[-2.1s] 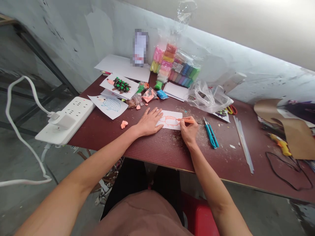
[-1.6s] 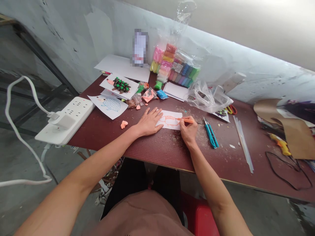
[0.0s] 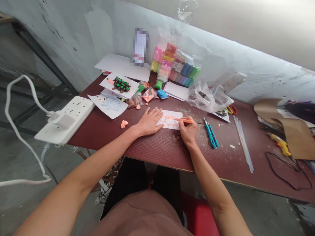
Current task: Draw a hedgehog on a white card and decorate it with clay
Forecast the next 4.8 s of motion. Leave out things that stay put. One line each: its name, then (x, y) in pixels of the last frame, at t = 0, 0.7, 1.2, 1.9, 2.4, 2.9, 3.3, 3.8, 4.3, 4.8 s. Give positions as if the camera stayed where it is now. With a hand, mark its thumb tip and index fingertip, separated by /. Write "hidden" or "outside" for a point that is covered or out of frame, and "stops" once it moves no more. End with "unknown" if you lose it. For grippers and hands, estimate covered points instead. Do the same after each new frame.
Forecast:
left hand: (162, 125)/(163, 114) (162, 125)/(163, 114) (162, 124)/(164, 112) (163, 124)/(163, 117) (162, 115)/(164, 114) stops

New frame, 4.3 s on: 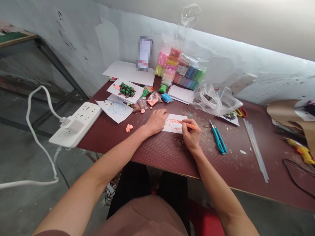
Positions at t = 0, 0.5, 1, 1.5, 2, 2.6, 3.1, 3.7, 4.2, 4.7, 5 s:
orange marker pen: (188, 125) (187, 125) (187, 125) (187, 125) (186, 124) (187, 124) (185, 123) (182, 125) stops
left hand: (164, 118)/(168, 116) (165, 118)/(168, 117) (165, 118)/(167, 117) (165, 118)/(168, 117) (165, 118)/(168, 117) (164, 118)/(167, 118) (167, 122)/(168, 118) (168, 129)/(169, 117) stops
right hand: (183, 123)/(181, 123) (183, 123)/(181, 123) (182, 121)/(178, 125) (182, 121)/(179, 125) (182, 122)/(180, 124) (183, 122)/(183, 125) (182, 121)/(182, 125) (178, 123)/(178, 127) stops

